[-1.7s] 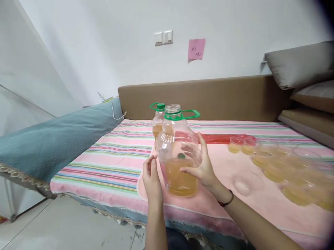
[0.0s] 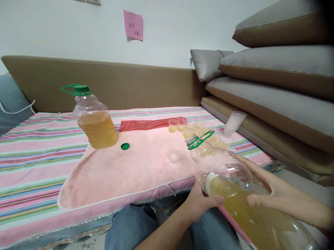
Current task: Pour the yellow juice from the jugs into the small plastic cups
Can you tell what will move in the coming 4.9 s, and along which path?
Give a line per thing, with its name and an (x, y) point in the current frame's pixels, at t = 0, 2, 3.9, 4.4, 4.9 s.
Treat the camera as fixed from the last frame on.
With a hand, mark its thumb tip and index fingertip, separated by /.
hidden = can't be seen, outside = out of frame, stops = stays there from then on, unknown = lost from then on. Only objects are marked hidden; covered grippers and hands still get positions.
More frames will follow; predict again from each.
uncapped clear juice jug with green handle: (243, 194) (232, 183) (227, 182) stops
left hand: (227, 200)/(224, 176) (205, 180)/(225, 173) (203, 178)/(223, 171) stops
right hand: (241, 195)/(231, 154) (222, 174)/(215, 146) unknown

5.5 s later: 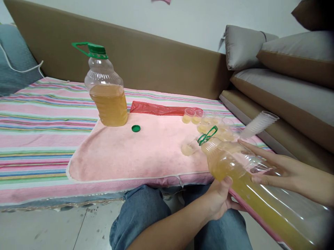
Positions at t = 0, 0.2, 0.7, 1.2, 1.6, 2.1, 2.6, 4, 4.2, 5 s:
uncapped clear juice jug with green handle: (258, 186) (258, 186) (258, 186) (258, 186) (258, 186) (257, 186) (257, 183) (176, 130) (135, 119) (100, 126)
left hand: (231, 178)/(247, 173) (229, 179)/(245, 173) (232, 180)/(246, 174) (231, 179)/(245, 172) (230, 178)/(245, 172) (228, 178)/(246, 172) (230, 175)/(244, 171) (102, 146)/(101, 143) (66, 155)/(68, 155) (59, 158)/(66, 152)
right hand: (249, 174)/(238, 143) (249, 175)/(239, 143) (251, 175)/(240, 144) (252, 175)/(240, 144) (249, 174)/(239, 143) (250, 174)/(238, 143) (248, 171)/(237, 141) (192, 183)/(226, 88) (138, 147)/(180, 84) (95, 142)/(130, 105)

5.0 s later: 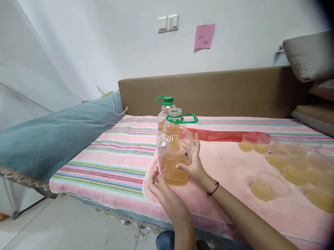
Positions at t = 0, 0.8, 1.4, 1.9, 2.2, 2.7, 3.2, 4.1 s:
uncapped clear juice jug with green handle: (175, 151) (174, 143) stops
small clear plastic cup: (268, 187) (268, 187) (267, 180) (266, 155) (263, 144) stops
left hand: (156, 175)/(156, 171) (243, 180)/(234, 168) (280, 190)/(257, 169) (277, 159)/(261, 148) (272, 150)/(259, 142) (272, 153)/(260, 145) (274, 154)/(260, 144) (278, 207)/(280, 198)
right hand: (177, 166)/(197, 133) (312, 180)/(310, 183) (294, 203)/(284, 188) (295, 212)/(282, 191) (293, 213)/(279, 192) (290, 215)/(278, 194) (287, 214)/(277, 193) (330, 249)/(303, 208)

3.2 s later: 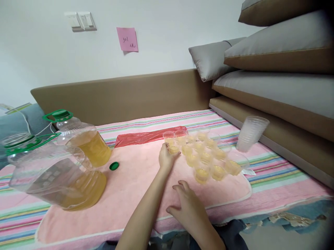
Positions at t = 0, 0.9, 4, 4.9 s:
small clear plastic cup: hidden hidden (260, 112) (162, 184)
left hand: (179, 152)/(171, 145) (165, 205)/(168, 196) (164, 192)/(165, 184) (130, 193)/(134, 190)
right hand: (171, 208)/(172, 190) (185, 230)/(180, 199) (260, 106)/(268, 104) (158, 190)/(164, 169)

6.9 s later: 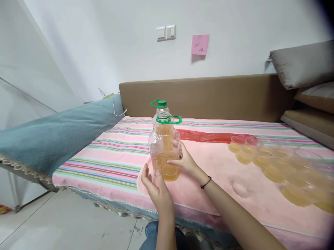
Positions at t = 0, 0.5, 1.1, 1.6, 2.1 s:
uncapped clear juice jug with green handle: (165, 151) (169, 153) (266, 212) outside outside
left hand: (156, 171)/(147, 165) (154, 170)/(148, 164) (255, 242)/(232, 182) unknown
right hand: (166, 162)/(173, 138) (168, 163)/(183, 134) (332, 237)/(297, 170) unknown

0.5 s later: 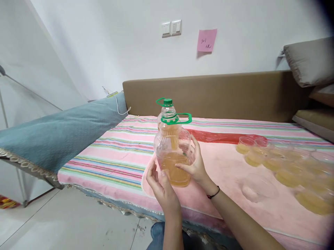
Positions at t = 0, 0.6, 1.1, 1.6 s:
uncapped clear juice jug with green handle: (174, 153) (282, 220) outside outside
left hand: (160, 171)/(153, 164) outside/(245, 186) unknown
right hand: (175, 164)/(190, 134) outside/(325, 176) unknown

